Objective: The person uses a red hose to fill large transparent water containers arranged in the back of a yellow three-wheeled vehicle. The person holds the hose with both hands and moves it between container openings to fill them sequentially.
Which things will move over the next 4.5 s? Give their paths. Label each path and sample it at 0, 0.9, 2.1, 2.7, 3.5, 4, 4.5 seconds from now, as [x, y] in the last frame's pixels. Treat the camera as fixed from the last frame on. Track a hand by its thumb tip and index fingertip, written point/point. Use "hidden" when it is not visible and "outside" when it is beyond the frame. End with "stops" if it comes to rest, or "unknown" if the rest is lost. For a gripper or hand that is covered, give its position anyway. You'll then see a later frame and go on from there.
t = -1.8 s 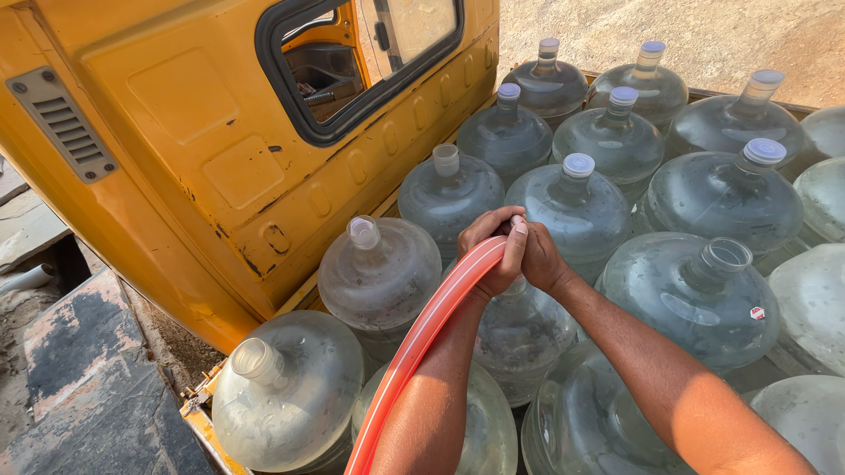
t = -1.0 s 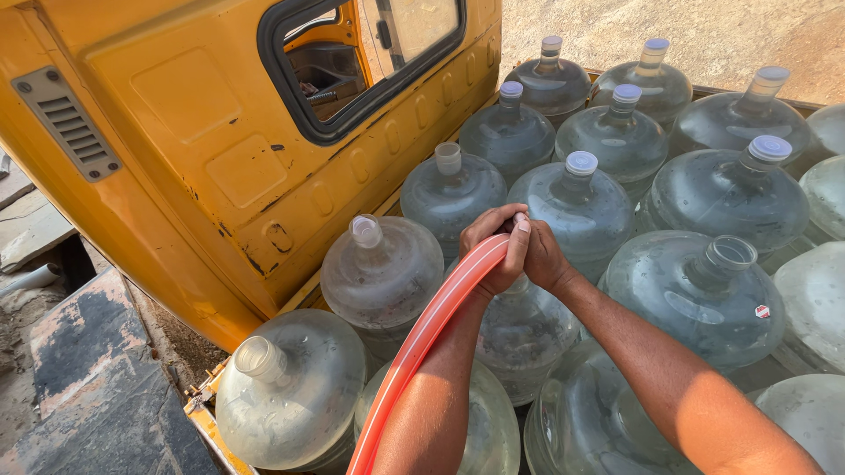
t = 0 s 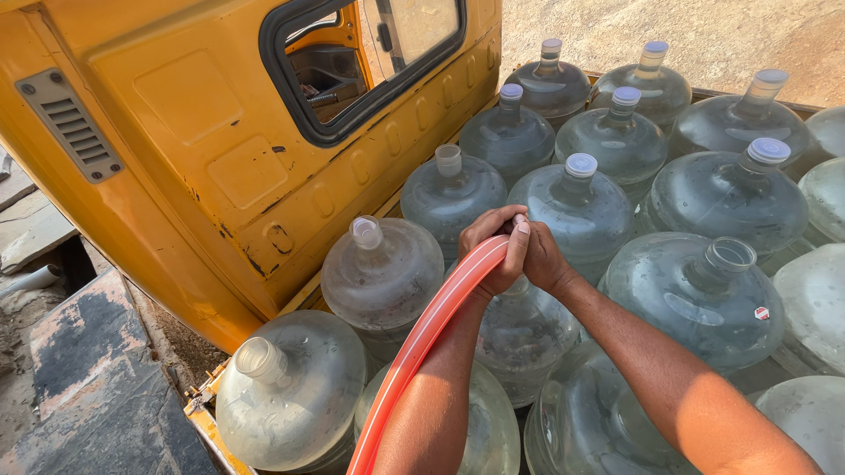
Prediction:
red hose with white stripes: [422, 336] [423, 337] [422, 338] [423, 337] [428, 326] [435, 314] [445, 301]

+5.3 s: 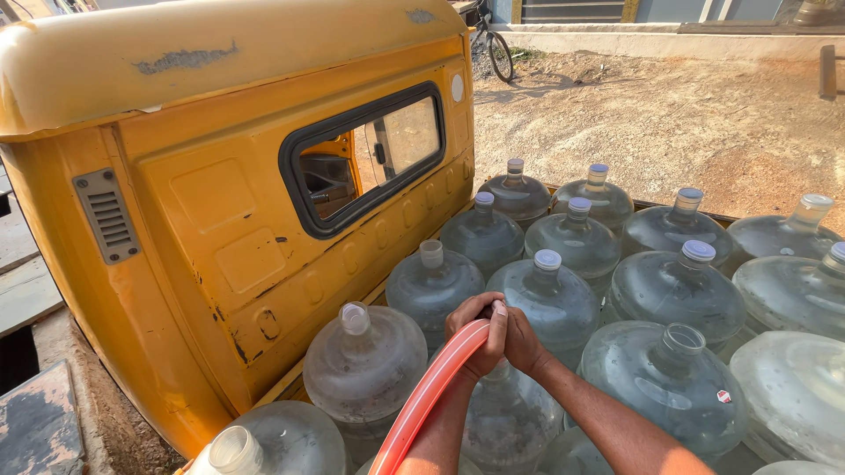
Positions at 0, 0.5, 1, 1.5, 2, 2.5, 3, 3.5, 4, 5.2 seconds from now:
red hose with white stripes: [428, 388] [430, 386] [429, 388] [409, 419] stops

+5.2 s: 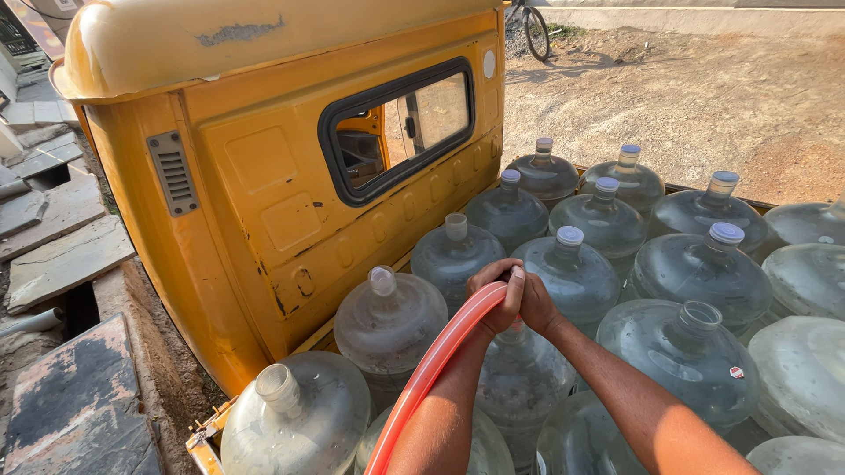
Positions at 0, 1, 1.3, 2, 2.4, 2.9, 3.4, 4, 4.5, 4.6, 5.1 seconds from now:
red hose with white stripes: [429, 365] [428, 364] [428, 365] [429, 365] [429, 366] [429, 366] [429, 367] [428, 367] [429, 369] [429, 369] [418, 396]
right hand: [515, 266]/[502, 292] [515, 267]/[503, 293] [515, 267]/[502, 293] [515, 267]/[503, 293] [517, 269]/[503, 293] [517, 268]/[505, 295] [517, 268]/[505, 296] [517, 268]/[503, 295] [518, 269]/[505, 295] [517, 271]/[504, 296] [525, 287]/[513, 300]

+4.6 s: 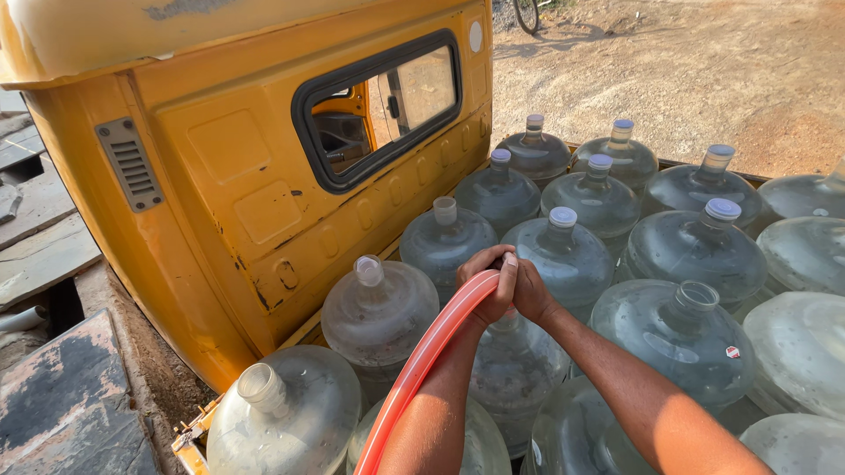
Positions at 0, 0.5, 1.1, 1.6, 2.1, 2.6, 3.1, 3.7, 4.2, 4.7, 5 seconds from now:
red hose with white stripes: [420, 359] [408, 387] [406, 383] [411, 385] stops
right hand: [507, 255]/[495, 280] [516, 271]/[505, 284] [518, 271]/[511, 297] [516, 271]/[509, 294] [516, 280]/[513, 289] [517, 268]/[509, 297] stops

